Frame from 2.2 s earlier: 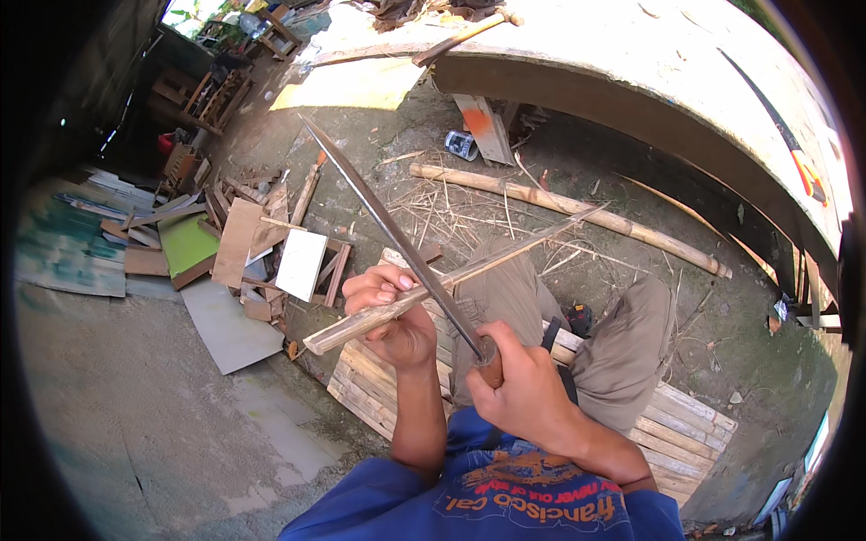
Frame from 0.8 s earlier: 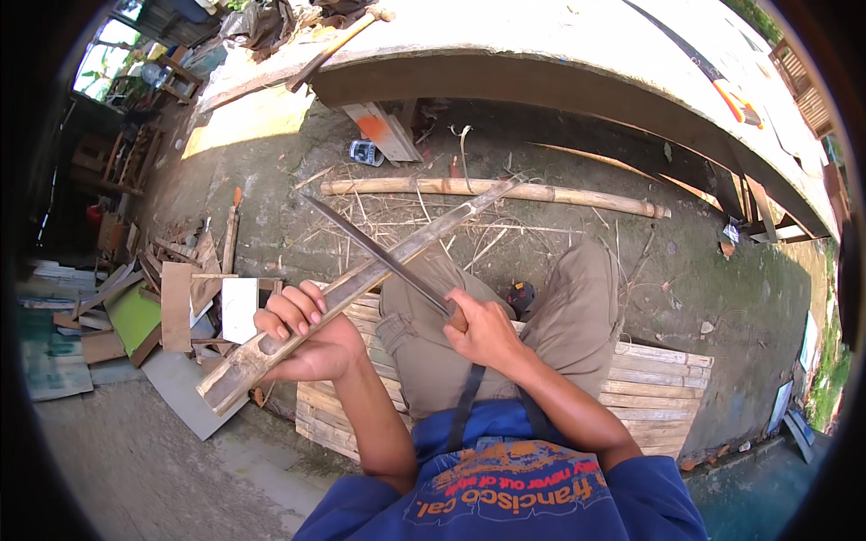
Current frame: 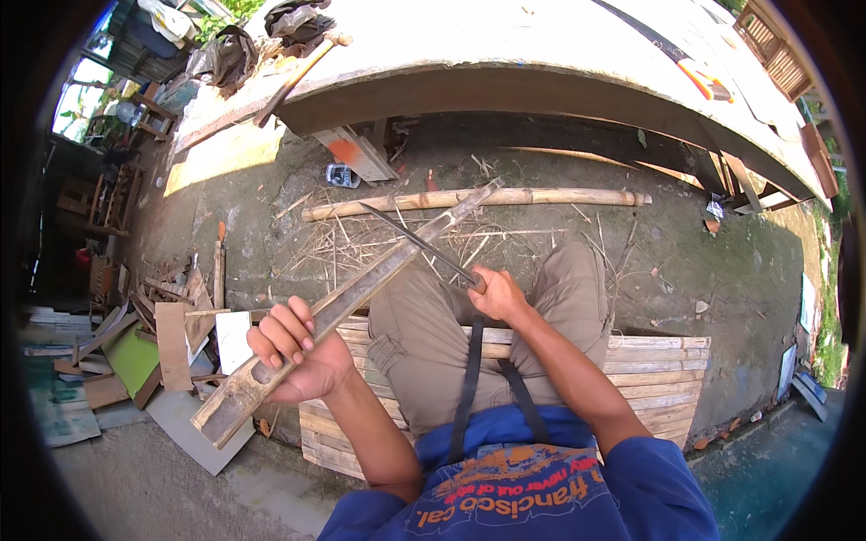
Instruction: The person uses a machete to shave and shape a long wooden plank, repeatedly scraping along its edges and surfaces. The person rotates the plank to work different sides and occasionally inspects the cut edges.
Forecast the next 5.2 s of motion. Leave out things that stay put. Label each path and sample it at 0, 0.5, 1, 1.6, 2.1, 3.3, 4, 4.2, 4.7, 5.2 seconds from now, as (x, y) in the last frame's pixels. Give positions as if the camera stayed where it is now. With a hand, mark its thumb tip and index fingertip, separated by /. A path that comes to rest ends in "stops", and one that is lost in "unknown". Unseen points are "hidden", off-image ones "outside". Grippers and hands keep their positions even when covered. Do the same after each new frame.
long split bamboo plank: (368, 283) (367, 275) (287, 283) (316, 302) (318, 266) (336, 270) (306, 255) (308, 248) (322, 219) (335, 194)
machete with wooden handle: (430, 249) (430, 248) (429, 257) (429, 257) (429, 233) (416, 251) (448, 240) (438, 227) (422, 226) (411, 223)
left hand: (245, 410)/(277, 361) (263, 340)/(317, 311) (218, 272)/(279, 286) (268, 297)/(324, 307) (261, 264)/(313, 281) (309, 259)/(350, 268) (295, 242)/(348, 253) (305, 232)/(355, 243) (301, 207)/(337, 217) (304, 182)/(330, 198)
right hand: (472, 286)/(474, 278) (471, 292)/(477, 287) (456, 311)/(459, 296) (450, 316)/(453, 308) (454, 294)/(458, 286) (454, 299)/(457, 295) (473, 287)/(476, 281) (460, 279)/(465, 272) (458, 263)/(462, 263) (475, 266)/(478, 265)

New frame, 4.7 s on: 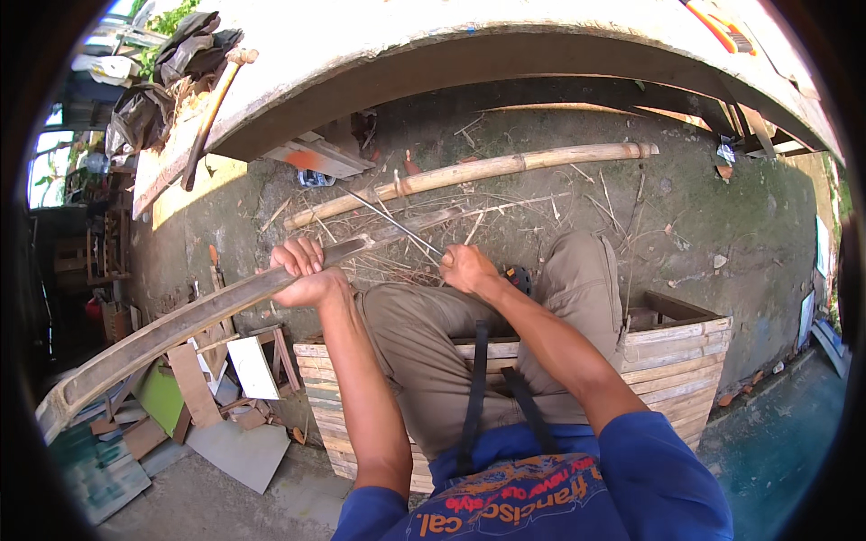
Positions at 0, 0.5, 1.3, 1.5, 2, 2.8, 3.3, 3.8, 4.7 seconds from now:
long split bamboo plank: (277, 280) (283, 249) (270, 264) (274, 271) (259, 252) (261, 246) (271, 238) (276, 244) (269, 258)
machete with wooden handle: (403, 230) (389, 231) (363, 233) (417, 230) (413, 230) (409, 230) (460, 228) (407, 233) (475, 235)
left hand: (252, 274)/(293, 274) (245, 247)/(278, 256) (247, 254)/(291, 252) (250, 259)/(288, 261) (229, 254)/(268, 252) (227, 241)/(262, 245) (234, 230)/(265, 243) (234, 239)/(260, 252) (252, 250)/(297, 258)
right hand: (450, 265)/(454, 262) (470, 258)/(474, 254) (422, 277)/(426, 269) (440, 266)/(444, 259) (459, 265)/(463, 261) (453, 268)/(454, 262) (452, 258)/(460, 259) (452, 258)/(458, 260) (475, 264)/(479, 262)

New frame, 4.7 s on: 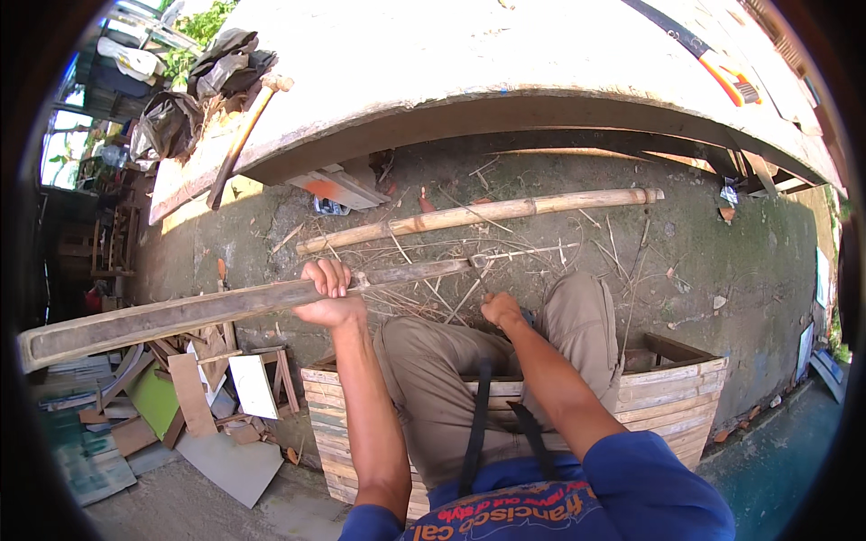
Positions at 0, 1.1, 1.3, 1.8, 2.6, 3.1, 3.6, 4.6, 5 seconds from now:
long split bamboo plank: (291, 292) (44, 317) hidden hidden (76, 373) (109, 357) (131, 338) (105, 325) (50, 294)
machete with wooden handle: (482, 277) (508, 111) (470, 135) (247, 121) (323, 117) (524, 109) (351, 170) (506, 127) (502, 129)
right hand: (481, 306)/(485, 303) (507, 213)/(525, 220) (487, 203)/(508, 211) (414, 234)/(449, 235) (435, 223)/(464, 227) (518, 178)/(526, 188) (476, 228)/(487, 224) (509, 204)/(517, 203) (513, 198)/(520, 202)

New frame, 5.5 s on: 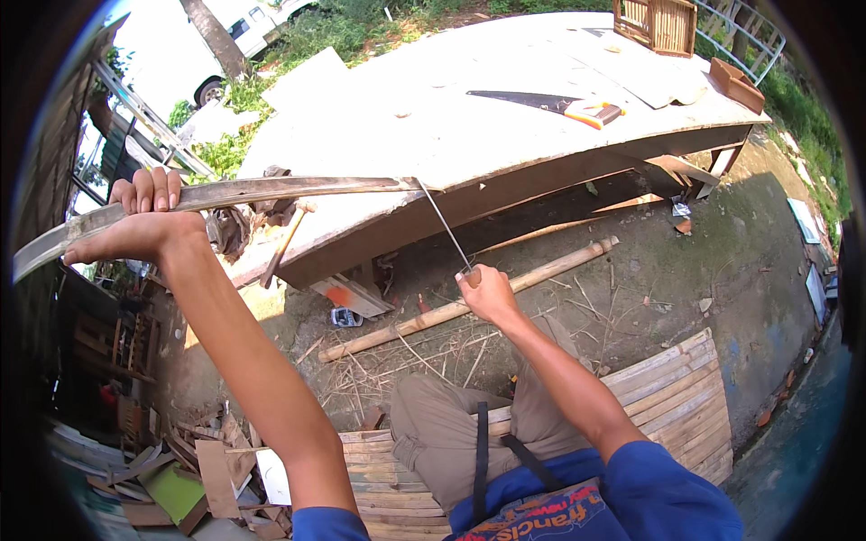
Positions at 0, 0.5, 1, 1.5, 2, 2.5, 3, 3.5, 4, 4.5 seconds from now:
long split bamboo plank: (203, 196) (194, 211) (197, 285) (276, 338) (178, 309) (167, 286) (177, 283) (188, 281) (209, 276) (170, 247)
machete with wooden handle: (445, 226) (461, 215) (465, 229) (464, 229) (442, 241) (312, 249) (304, 233) (310, 231) (399, 215) (418, 218)
left hand: (67, 270)/(128, 206) (86, 260)/(135, 217) (141, 326)/(170, 291) (219, 393)/(246, 362) (128, 375)/(159, 323) (103, 369)/(144, 294) (103, 366)/(147, 296) (115, 366)/(158, 297) (120, 362)/(159, 300) (75, 291)/(126, 256)
right hand: (463, 273)/(474, 277) (468, 264)/(482, 275) (469, 273)/(480, 295) (467, 308)/(473, 310) (459, 324)/(469, 322) (380, 319)/(392, 302) (376, 294)/(390, 279) (391, 275)/(406, 267) (433, 251)/(448, 246) (442, 247)/(455, 245)

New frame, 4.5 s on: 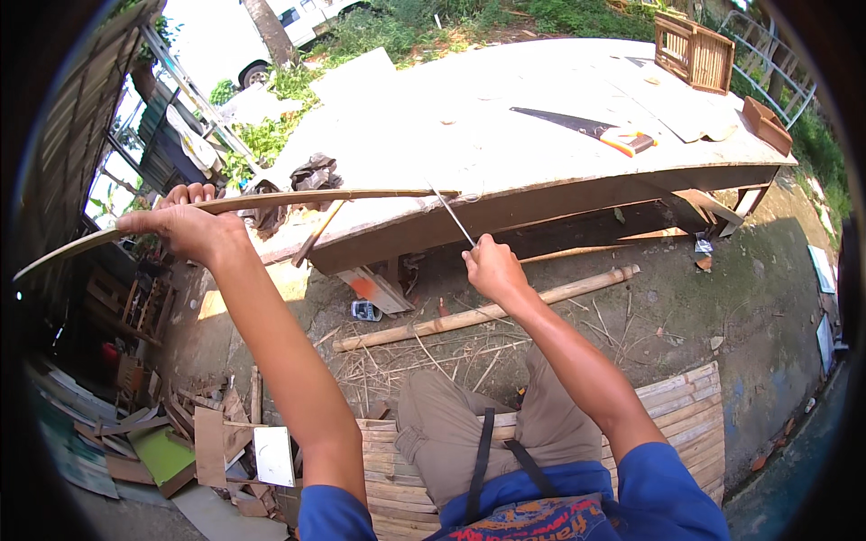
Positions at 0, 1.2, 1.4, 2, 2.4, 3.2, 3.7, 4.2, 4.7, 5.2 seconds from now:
long split bamboo plank: (223, 204) (286, 64) (298, 61) (313, 52) (316, 60) (300, 174) (322, 223) (366, 242) (431, 268) (434, 272)
machete with wooden handle: (456, 220) (455, 196) (471, 206) (388, 112) (474, 204) (554, 300) (543, 310) (544, 311) (551, 317) (551, 320)
left hand: (118, 225)/(177, 204) outside/(234, 16) outside/(250, 11) outside (253, 14)/(260, 30) (323, 208)/(355, 208) (333, 249)/(364, 242) (373, 233)/(381, 234) (433, 251)/(438, 260) (423, 246)/(438, 250)
right hand: (475, 251)/(487, 251) (448, 222)/(464, 226) (463, 241)/(477, 243) (406, 184)/(425, 187) (470, 249)/(482, 256) (545, 350)/(549, 355) (536, 362)/(540, 368) stops

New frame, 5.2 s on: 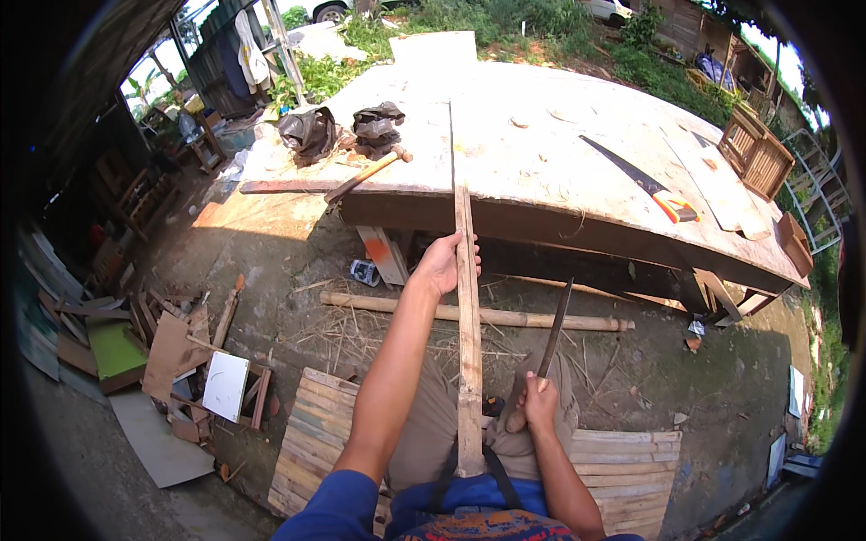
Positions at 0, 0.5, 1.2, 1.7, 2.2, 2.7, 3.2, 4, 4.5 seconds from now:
long split bamboo plank: (465, 257) (481, 262) (471, 273) (463, 271) (467, 269) (466, 279) (456, 284) (456, 282) (447, 294)
machete with wooden handle: (552, 341) (554, 338) (492, 298) (434, 348) (444, 356) (442, 382) (438, 350) (504, 232) (502, 314)
left hand: (464, 229)/(477, 238) (483, 247)/(486, 250) (465, 401)/(485, 389) (472, 391)/(475, 381) (479, 409)/(477, 394) (482, 417)/(482, 402) (478, 422)/(475, 410) (463, 436)/(461, 431) (421, 391)/(447, 403)
right hand: (530, 372)/(531, 385) (529, 372)/(530, 384) (519, 348)/(532, 347) (506, 358)/(504, 340) (512, 350)/(514, 338) (515, 349)/(517, 339) (518, 337)/(520, 324) (535, 282)/(544, 279) (498, 371)/(502, 375)

